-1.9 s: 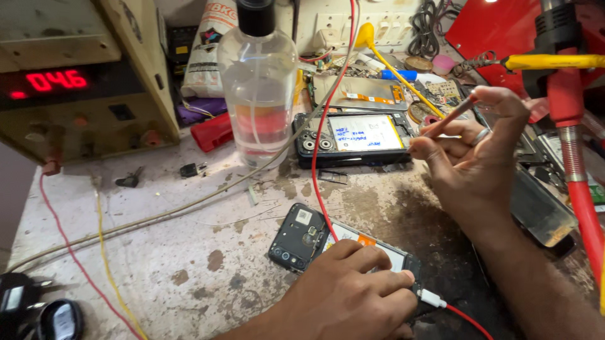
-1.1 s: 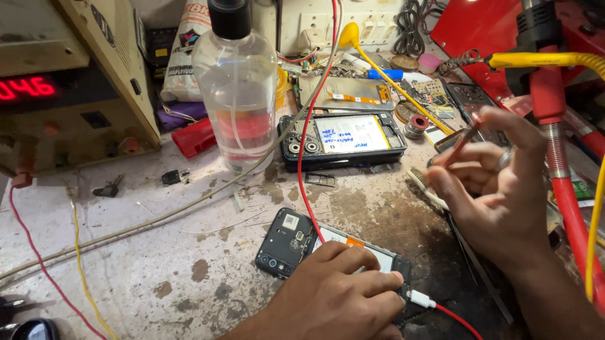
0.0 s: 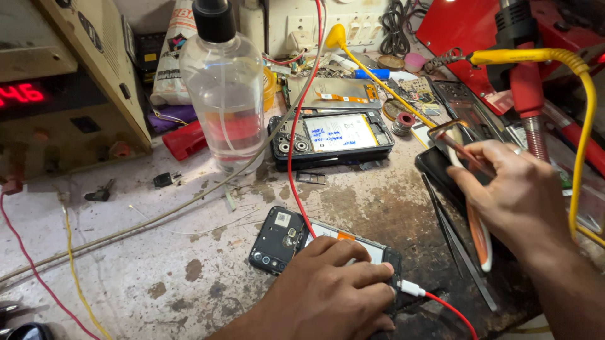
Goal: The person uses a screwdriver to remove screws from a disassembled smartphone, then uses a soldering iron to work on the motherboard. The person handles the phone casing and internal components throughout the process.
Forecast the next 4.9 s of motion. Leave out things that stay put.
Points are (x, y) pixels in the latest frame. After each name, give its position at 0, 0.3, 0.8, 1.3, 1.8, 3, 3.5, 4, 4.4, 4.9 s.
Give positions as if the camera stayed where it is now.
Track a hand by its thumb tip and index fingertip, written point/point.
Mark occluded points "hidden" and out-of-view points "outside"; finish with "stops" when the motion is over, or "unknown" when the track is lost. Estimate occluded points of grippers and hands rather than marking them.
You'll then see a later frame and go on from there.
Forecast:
orange precision screwdriver: (468, 157) (411, 157) (398, 191) (470, 169) (449, 188) (459, 208) (456, 209) (456, 209) (446, 223) (442, 218)
white and orange toothbrush: (472, 208) (470, 238) (439, 198) stops
left hand: (385, 332)/(380, 302) (386, 332)/(383, 300) (389, 332)/(380, 300) (390, 331)/(382, 301) (388, 333)/(383, 302) (386, 330)/(383, 297) (388, 329)/(383, 297) (386, 329)/(381, 297) (386, 327)/(389, 289) (383, 327)/(386, 299)
right hand: (451, 171)/(467, 150) (395, 161)/(400, 151) (390, 196)/(397, 190) (449, 180)/(461, 155) (424, 203)/(487, 165) (444, 222)/(504, 177) (438, 222)/(497, 179) (439, 221)/(499, 177) (428, 238)/(487, 195) (422, 230)/(473, 187)

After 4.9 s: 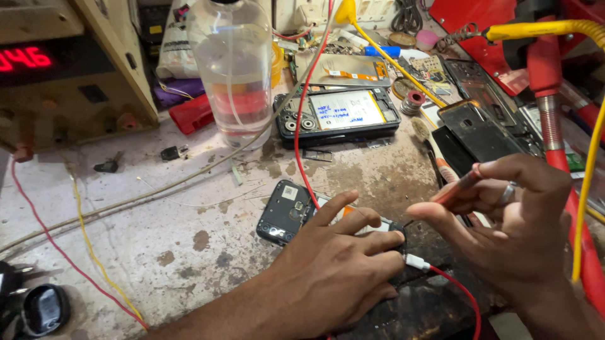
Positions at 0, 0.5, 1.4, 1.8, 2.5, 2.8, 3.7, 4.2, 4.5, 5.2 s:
orange precision screwdriver: (448, 195) (449, 194) (445, 207) (468, 164) (470, 168) (472, 198) (451, 200) (457, 220) (444, 230) (450, 222)
left hand: (386, 298)/(389, 272) (388, 301)/(388, 270) (381, 296)/(389, 268) (384, 292)/(390, 264) (387, 293)/(388, 256) (387, 296)/(383, 247) (387, 294)/(385, 258) (390, 294)/(385, 265) (389, 296)/(381, 268) (387, 293)/(387, 264)
right hand: (427, 207)/(482, 163) (430, 213)/(492, 169) (421, 221)/(482, 177) (437, 176)/(514, 139) (441, 176)/(520, 143) (447, 212)/(517, 161) (432, 212)/(488, 165) (427, 236)/(507, 196) (433, 246)/(489, 212) (426, 242)/(485, 199)

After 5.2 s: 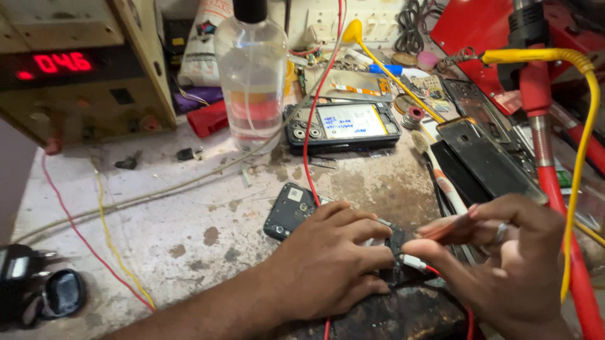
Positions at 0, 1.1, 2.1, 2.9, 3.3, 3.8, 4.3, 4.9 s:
orange precision screwdriver: (444, 229) (436, 242) (227, 171) (439, 277) (448, 304) (419, 295) (427, 298) (431, 291)
opened smartphone with orange battery sticker: (334, 227) (334, 227) (331, 241) (336, 221) stops
left hand: (384, 295)/(385, 268) (383, 294)/(387, 268) (385, 290)/(402, 258) (379, 277)/(389, 243) (366, 274)/(383, 236) (369, 273)/(380, 249) stops
right hand: (422, 249)/(477, 209) (423, 254)/(470, 224) (236, 177)/(229, 174) (434, 263)/(422, 251) (425, 266)/(436, 261) (414, 267)/(414, 260) (423, 269)/(418, 260) (433, 277)/(413, 254)

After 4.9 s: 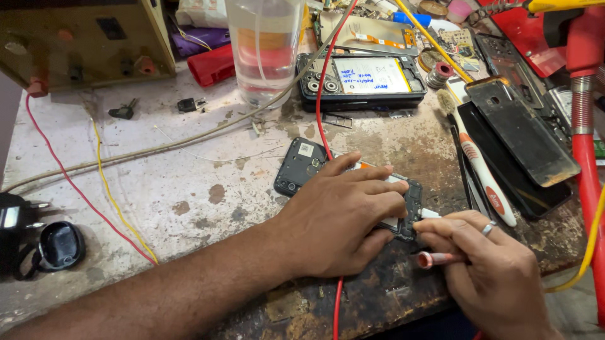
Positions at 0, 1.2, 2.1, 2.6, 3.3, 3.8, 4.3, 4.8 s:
orange precision screwdriver: (444, 259) (515, 248) (522, 243) (515, 243) (496, 226) (485, 226) (477, 224) (474, 214)
left hand: (379, 239)/(394, 217) (384, 243)/(401, 228) (411, 253)/(403, 240) (408, 252)/(396, 244) (406, 267)/(408, 235) (398, 265)/(404, 235) (400, 264)/(406, 236) (396, 260)/(406, 233)
right hand: (447, 246)/(428, 221) (500, 240)/(506, 241) (498, 239)/(501, 244) (490, 237)/(498, 236) (482, 226)/(566, 214) (471, 225)/(558, 212) (462, 229)/(527, 196) (457, 222)/(532, 193)

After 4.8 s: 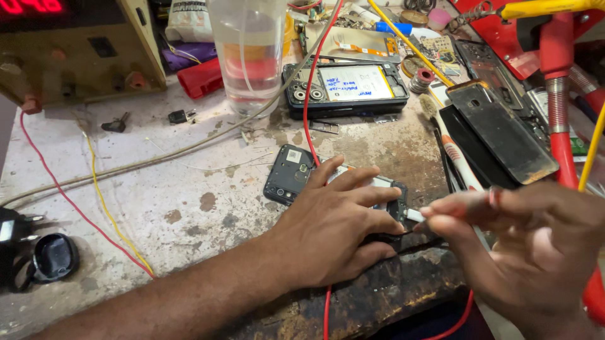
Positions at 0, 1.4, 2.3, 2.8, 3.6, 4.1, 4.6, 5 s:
orange precision screwdriver: (456, 212) (455, 215) (448, 218) (462, 169) (447, 178) (469, 159) (436, 105) (405, 193)
opened smartphone with orange battery sticker: (336, 188) (335, 187) (336, 189) (337, 188) (336, 189) (336, 189) (339, 191) (348, 191)
left hand: (386, 260)/(395, 233) (380, 256)/(389, 222) (380, 256)/(392, 218) (380, 255)/(387, 214) (377, 248)/(380, 215) (343, 238)/(374, 184) (251, 194)/(255, 175) (270, 192)/(296, 148)
right hand: (441, 221)/(507, 190) (444, 231)/(505, 197) (420, 241)/(490, 208) (433, 181)/(510, 143) (417, 194)/(486, 149) (442, 175)/(518, 132) (441, 130)/(429, 99) (383, 240)/(391, 181)

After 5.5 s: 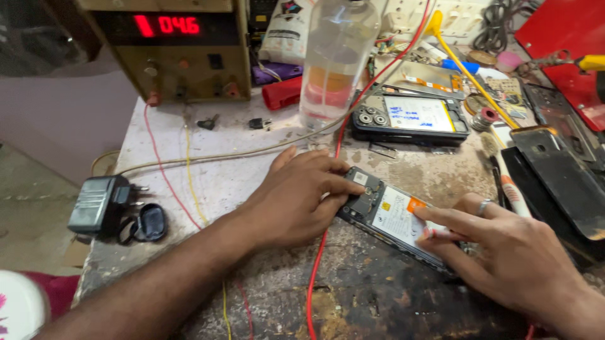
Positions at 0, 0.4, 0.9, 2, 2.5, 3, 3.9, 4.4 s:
orange precision screwdriver: (449, 236) (437, 251) (465, 244) (518, 198) (464, 252) stops
opened smartphone with orange battery sticker: (397, 218) (391, 216) (404, 222) (401, 201) (370, 187) (371, 192) (363, 178) (402, 175)
red charging cable with white plug: (317, 264) (317, 264) (317, 264) (317, 264) (456, 254) (465, 283) (458, 273) (350, 162)
left hand: (346, 202)/(362, 190) (348, 208)/(356, 178) (321, 204)/(343, 135) (409, 204)/(410, 166) (389, 197)/(384, 171) (383, 196)/(387, 171) (377, 176)/(378, 155) (425, 168)/(406, 170)
right hand: (429, 246)/(422, 212) (410, 254)/(406, 223) (418, 261)/(453, 209) (468, 227)/(475, 194) (435, 255)/(436, 242) (429, 261)/(428, 254) (457, 256)/(455, 249) (562, 196)/(577, 189)

